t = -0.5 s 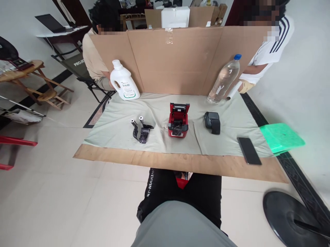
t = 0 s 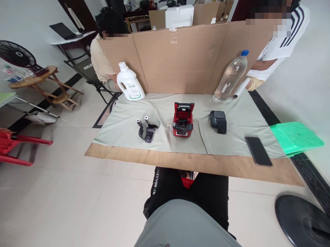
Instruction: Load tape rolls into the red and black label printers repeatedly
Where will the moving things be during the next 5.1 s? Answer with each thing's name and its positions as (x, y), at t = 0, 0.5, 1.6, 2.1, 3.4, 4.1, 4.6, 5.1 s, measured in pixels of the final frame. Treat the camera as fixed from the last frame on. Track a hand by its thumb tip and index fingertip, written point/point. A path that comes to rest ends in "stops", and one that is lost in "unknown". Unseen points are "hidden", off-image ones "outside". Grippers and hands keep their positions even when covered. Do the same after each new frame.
black tape roll with white core: hidden hidden hidden hidden (151, 120) (127, 120) (131, 123) (131, 123)

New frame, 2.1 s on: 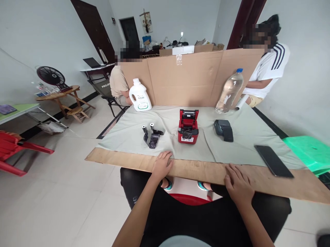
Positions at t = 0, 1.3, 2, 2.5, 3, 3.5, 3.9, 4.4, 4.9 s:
black tape roll with white core: hidden (158, 119) (134, 124) (137, 128) stops
black tape roll with white core: (145, 131) (145, 131) (145, 131) (145, 131) (147, 126) (176, 123) (186, 124) (187, 127) (187, 129)
left hand: (171, 161)/(173, 154) (160, 116)/(157, 114) (136, 120)/(131, 123) (140, 121)/(135, 122) (149, 127)/(148, 123) (179, 129)/(177, 125) (180, 134)/(176, 126) (186, 139)/(182, 128) (182, 139)/(186, 134)
right hand: (228, 175)/(227, 166) (202, 132)/(203, 128) (201, 132)/(203, 129) (201, 132)/(202, 129) (201, 127)/(200, 126) (179, 126)/(175, 122) (189, 121)/(183, 120) (190, 126)/(187, 126) (189, 125)/(186, 127)

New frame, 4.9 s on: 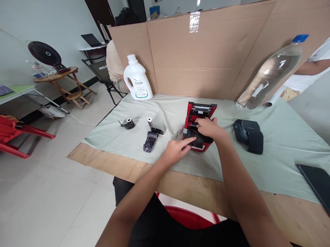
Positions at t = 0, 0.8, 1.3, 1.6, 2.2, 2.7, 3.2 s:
left hand: (188, 145)/(195, 138) (189, 146)/(196, 142) (191, 144)/(200, 141) (189, 149)/(197, 147) (192, 150)/(197, 146) (188, 128)/(186, 122) (188, 123)/(187, 123)
right hand: (200, 125)/(195, 126) (207, 110)/(204, 110) (208, 119)/(205, 119) (207, 122)/(203, 122) (204, 128)/(205, 118) (207, 129)/(203, 119) (211, 126)/(200, 120)

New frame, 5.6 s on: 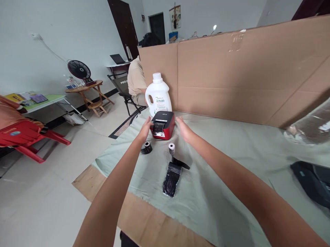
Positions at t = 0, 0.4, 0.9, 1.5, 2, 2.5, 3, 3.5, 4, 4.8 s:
black label printer: (313, 181) (306, 180) (237, 169) (230, 176) (231, 184) (233, 185) (239, 189) (235, 181) (234, 177) (234, 177)
black tape roll with white core: hidden hidden hidden hidden hidden hidden hidden (236, 174) (237, 171) (155, 155)
left hand: (152, 124)/(153, 117) (163, 184)/(162, 170) (226, 186)/(229, 167) (212, 184)/(222, 169) (210, 182)/(219, 169) (210, 182)/(219, 170) (223, 202)/(226, 183) outside outside outside
right hand: (175, 116)/(176, 113) (297, 186)/(323, 173) (240, 183)/(271, 167) (229, 185)/(255, 173) (265, 187)/(267, 176) (271, 188)/(265, 176) (273, 190)/(260, 171) (250, 174)/(240, 165) (240, 161)/(246, 163) (150, 150)/(154, 150)

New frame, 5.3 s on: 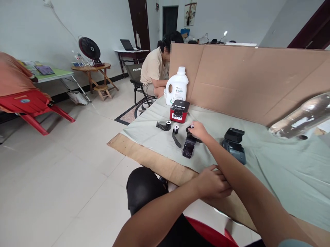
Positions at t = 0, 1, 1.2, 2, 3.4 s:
black label printer: (234, 146) (234, 146) (234, 146) (237, 153) (230, 152)
black tape roll with white core: (191, 130) (232, 143) (231, 146) (237, 154) hidden
left hand: (233, 188)/(228, 186) (227, 180)/(228, 179) (227, 181)/(230, 180) (234, 169)/(239, 168) (236, 171)/(238, 170)
right hand: (190, 129)/(191, 128) (237, 146)/(235, 143) (235, 147)/(232, 144) (244, 143)/(238, 140) (232, 146)/(235, 142)

